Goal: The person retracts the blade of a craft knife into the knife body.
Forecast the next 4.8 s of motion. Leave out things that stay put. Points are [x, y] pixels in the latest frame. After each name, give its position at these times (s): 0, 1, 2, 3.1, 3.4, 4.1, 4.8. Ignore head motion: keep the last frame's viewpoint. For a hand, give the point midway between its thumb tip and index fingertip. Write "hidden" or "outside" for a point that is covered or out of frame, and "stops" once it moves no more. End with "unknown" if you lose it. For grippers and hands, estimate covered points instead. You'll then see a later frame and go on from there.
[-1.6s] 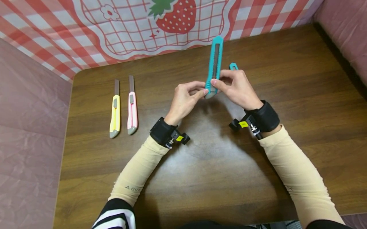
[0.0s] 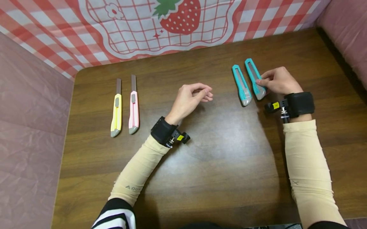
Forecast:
teal craft knife: [255, 79] [253, 80] [249, 63] stops
pink craft knife: [134, 111] [134, 111] [134, 110] [179, 89] [201, 97] [220, 86] [223, 85]
left hand: [214, 90] [214, 93] [136, 97] [185, 76] [208, 86] [215, 94] [221, 106]
right hand: [260, 81] [261, 83] [257, 69] [235, 75] [209, 87] [229, 70] [230, 68]

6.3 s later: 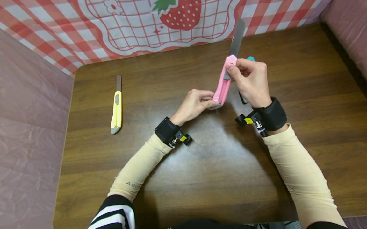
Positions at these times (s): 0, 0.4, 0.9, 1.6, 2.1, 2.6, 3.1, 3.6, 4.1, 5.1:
pink craft knife: [225, 81] [226, 78] [225, 79] [225, 78] [224, 77] [224, 78] [223, 77] [223, 76] [222, 77] [220, 74]
left hand: [222, 101] [220, 98] [221, 100] [220, 98] [220, 98] [221, 98] [221, 98] [220, 97] [219, 96] [217, 93]
right hand: [231, 68] [232, 64] [232, 67] [229, 68] [229, 69] [228, 69] [226, 71] [226, 70] [225, 73] [222, 75]

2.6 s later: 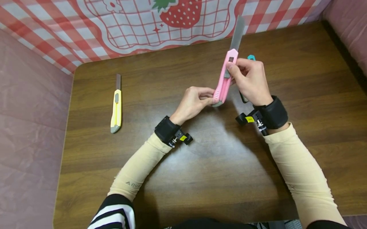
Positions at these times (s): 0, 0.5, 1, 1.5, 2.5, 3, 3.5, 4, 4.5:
pink craft knife: [225, 77] [224, 76] [223, 75] [223, 76] [220, 73] [220, 74] [219, 71] stops
left hand: [222, 98] [221, 97] [221, 96] [220, 95] [217, 93] [218, 94] [217, 91] stops
right hand: [229, 68] [227, 70] [227, 70] [225, 72] [223, 74] [221, 76] [221, 74] [221, 77] [218, 79]

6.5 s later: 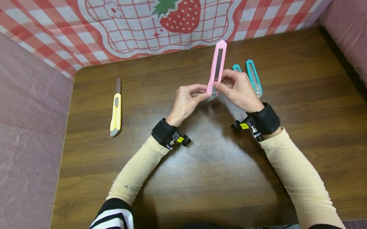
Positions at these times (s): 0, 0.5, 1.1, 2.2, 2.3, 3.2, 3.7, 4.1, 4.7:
pink craft knife: [217, 70] [216, 70] [218, 74] [225, 87] stops
left hand: [214, 91] [214, 92] [216, 96] [214, 97] [214, 97] [189, 83] [124, 84] [120, 99] [126, 100]
right hand: [217, 83] [217, 81] [219, 83] [228, 92] [229, 92] [230, 85] [227, 81] [225, 82] [224, 83]

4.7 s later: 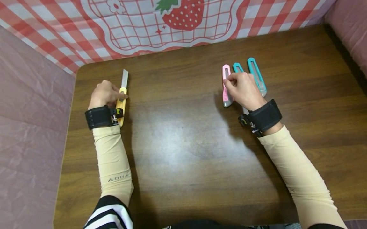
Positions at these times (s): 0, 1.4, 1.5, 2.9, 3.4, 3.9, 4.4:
yellow craft knife: [121, 106] [199, 99] [201, 100] [219, 81] [224, 87] stops
left hand: [128, 98] [203, 84] [205, 84] [217, 103] [220, 107] stops
right hand: [227, 81] [200, 97] [201, 95] [221, 75] [230, 76] stops

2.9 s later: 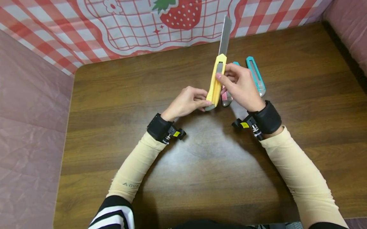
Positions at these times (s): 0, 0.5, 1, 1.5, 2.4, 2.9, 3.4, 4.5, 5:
yellow craft knife: [216, 81] [221, 87] [222, 87] [222, 87] [223, 86] [222, 87] [221, 84] [220, 78] [220, 79]
left hand: [216, 103] [219, 107] [220, 107] [221, 108] [220, 105] [219, 105] [218, 102] [218, 99] [218, 99]
right hand: [220, 75] [228, 75] [227, 76] [226, 77] [226, 77] [224, 79] [223, 76] stops

